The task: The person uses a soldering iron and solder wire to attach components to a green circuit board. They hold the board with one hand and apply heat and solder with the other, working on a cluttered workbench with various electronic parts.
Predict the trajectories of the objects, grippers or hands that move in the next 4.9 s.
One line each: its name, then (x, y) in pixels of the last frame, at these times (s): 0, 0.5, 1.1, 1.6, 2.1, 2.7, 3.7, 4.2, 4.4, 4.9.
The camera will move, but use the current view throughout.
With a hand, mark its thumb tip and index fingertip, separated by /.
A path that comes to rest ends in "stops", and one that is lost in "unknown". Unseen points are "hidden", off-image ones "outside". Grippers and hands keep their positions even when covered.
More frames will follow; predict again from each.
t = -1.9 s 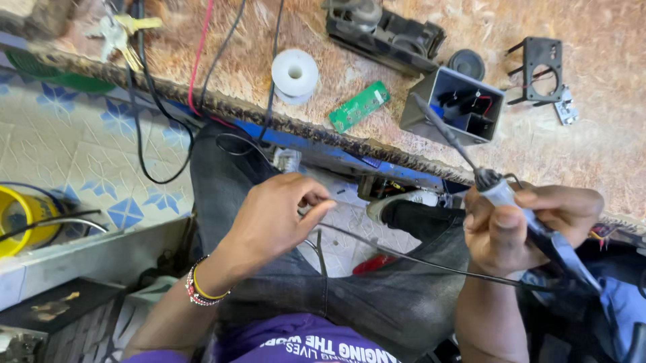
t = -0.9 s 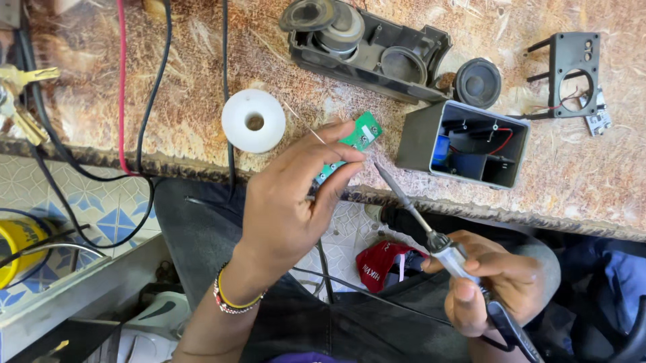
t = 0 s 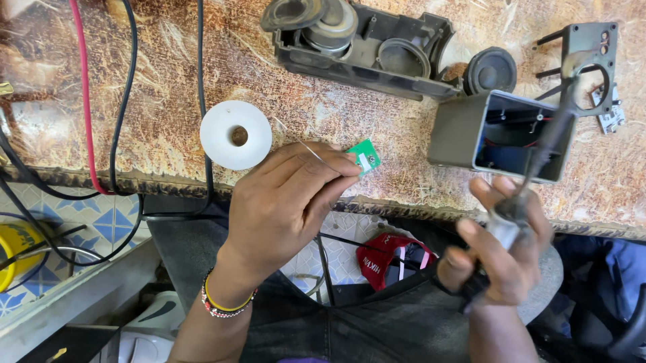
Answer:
soldering iron: (508, 224) (487, 257) (477, 249) (475, 242) (479, 246) (481, 250) (486, 254) (504, 251) (495, 235) (487, 221)
right hand: (459, 254)/(465, 222) (537, 257)/(497, 254) (515, 253)/(486, 242) (517, 237)/(480, 251) (516, 246)/(487, 237) (511, 250)/(483, 256) (507, 245)/(480, 259) (554, 272)/(497, 262) (509, 240)/(470, 236) (518, 225)/(521, 217)

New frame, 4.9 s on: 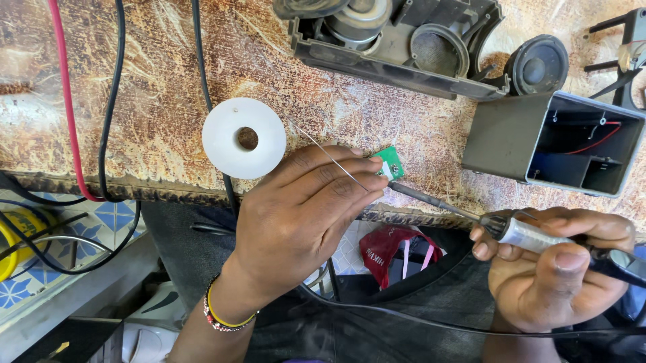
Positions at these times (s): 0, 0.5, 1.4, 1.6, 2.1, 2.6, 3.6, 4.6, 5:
soldering iron: (525, 236) (523, 235) (520, 240) (524, 240) (612, 296) outside outside outside outside
green circuit board: (367, 175) (368, 174) (367, 177) (367, 177) (367, 190) (414, 186) outside (449, 189) outside
grey box enclosure with blue battery: (555, 141) (555, 141) (555, 141) (555, 141) (555, 141) (555, 141) (555, 141) (539, 153) (511, 177)
left hand: (377, 194)/(384, 183) (375, 192)/(385, 181) (374, 190)/(384, 179) (376, 191)/(384, 182) (379, 192)/(386, 181) (390, 201)/(422, 163) outside/(625, 340) (463, 249)/(467, 107) outside
right hand: (569, 246)/(563, 231) (554, 240)/(555, 230) (548, 245)/(552, 235) (558, 247)/(559, 234) outside/(636, 282) outside outside (560, 233)/outside outside

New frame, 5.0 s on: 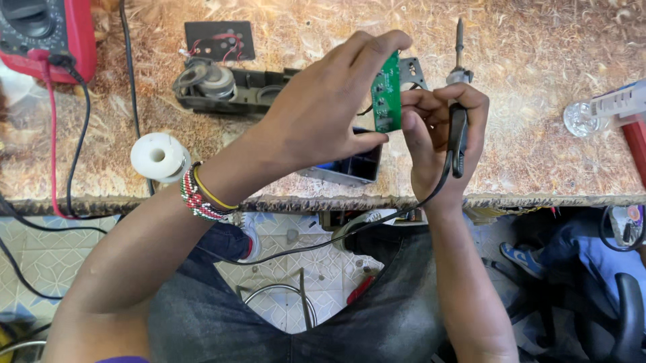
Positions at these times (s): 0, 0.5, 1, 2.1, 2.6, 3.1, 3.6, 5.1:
soldering iron: (458, 83) (487, 61) (438, 43) (394, 115) (397, 151) (388, 136) (395, 134) (389, 146)
green circuit board: (387, 91) (367, 38) (347, 21) (308, 194) (283, 155) (305, 157) (307, 153) (310, 160)
left hand: (388, 139)/(405, 48) (362, 36)/(352, 7) (342, 22)/(348, 25) (312, 209)/(306, 204) (288, 158)/(278, 137) (317, 162)/(328, 148) (331, 158)/(332, 147) (315, 159)/(316, 156)
right hand: (409, 117)/(440, 97) (434, 71)/(455, 79) (394, 58)/(412, 61) (343, 138)/(368, 131) (354, 178)/(374, 172) (343, 163)/(366, 155) (350, 166)/(375, 154) (359, 170)/(367, 169)

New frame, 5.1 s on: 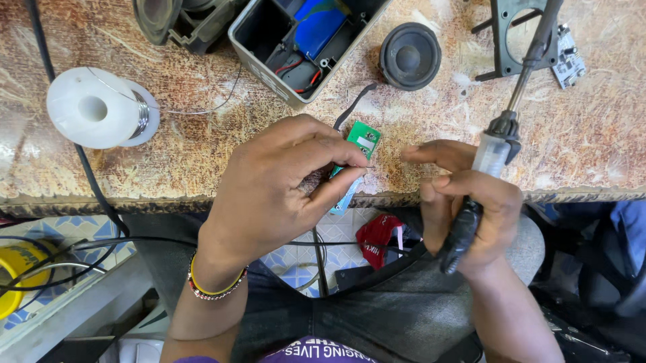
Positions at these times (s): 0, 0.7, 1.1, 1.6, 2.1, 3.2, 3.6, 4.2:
soldering iron: (492, 156) (439, 157) (439, 157) (484, 215) (541, 222) (487, 220) (486, 218) (481, 227)
left hand: (362, 169)/(364, 164) (350, 177)/(347, 172) (339, 176)/(335, 181) (339, 179)/(337, 190) (339, 182)/(334, 189) (334, 178)/(339, 183) (335, 179)/(338, 180) (338, 182)/(343, 182)
right hand: (430, 188)/(444, 187) (361, 183)/(400, 183) (361, 183)/(396, 183) (491, 295)/(486, 215) (594, 268)/(556, 218) (520, 229)/(522, 216) (516, 223)/(511, 223) (518, 245)/(524, 229)

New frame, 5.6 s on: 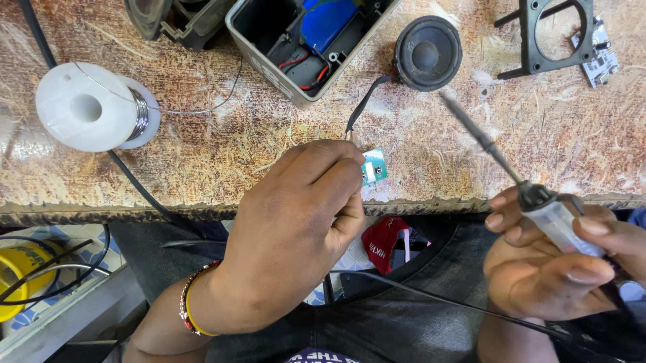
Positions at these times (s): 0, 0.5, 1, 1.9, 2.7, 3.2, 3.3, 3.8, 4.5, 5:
soldering iron: (553, 222) (484, 179) (434, 218) (450, 176) (466, 161) (477, 161) (473, 160) (493, 173) (520, 261) (509, 256)
left hand: (340, 185)/(352, 188) (347, 187)/(352, 193) (342, 207)/(356, 188) (351, 202)/(357, 194) (359, 200)/(363, 195) (355, 197)/(356, 202) (356, 198)/(357, 198) (351, 195)/(356, 202) (343, 185)/(349, 200) (342, 190)/(349, 199)
right hand: (601, 272)/(569, 221) (408, 209)/(424, 205) (365, 229)/(378, 243) (375, 196)/(393, 194) (385, 188)/(406, 176) (389, 199)/(416, 179) (382, 196)/(411, 177) (415, 211)/(438, 189) (612, 293)/(527, 251) (593, 280)/(515, 241)

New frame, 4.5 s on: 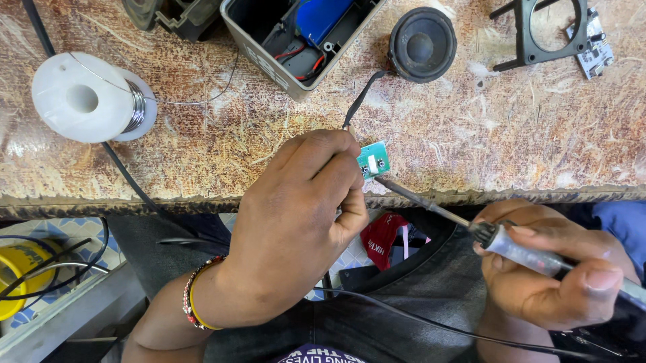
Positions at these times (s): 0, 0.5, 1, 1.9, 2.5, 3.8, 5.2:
soldering iron: (517, 248) (506, 243) (505, 240) (531, 233) (528, 218) (445, 151) (486, 141)
green circuit board: (363, 164) (363, 162) (358, 162) (359, 163) (363, 164) (372, 180) (369, 166)
left hand: (341, 172)/(347, 186) (339, 177)/(346, 186) (340, 178)/(347, 184) (341, 179)/(348, 185) (342, 178)/(350, 187) (363, 198)/(366, 191) (276, 148)/(278, 133)
right hand: (608, 276)/(524, 238) (588, 263)/(512, 228) (583, 264)/(508, 226) (626, 278)/(552, 222) (603, 264)/(541, 200) (380, 196)/(390, 170) (381, 195)/(427, 159)

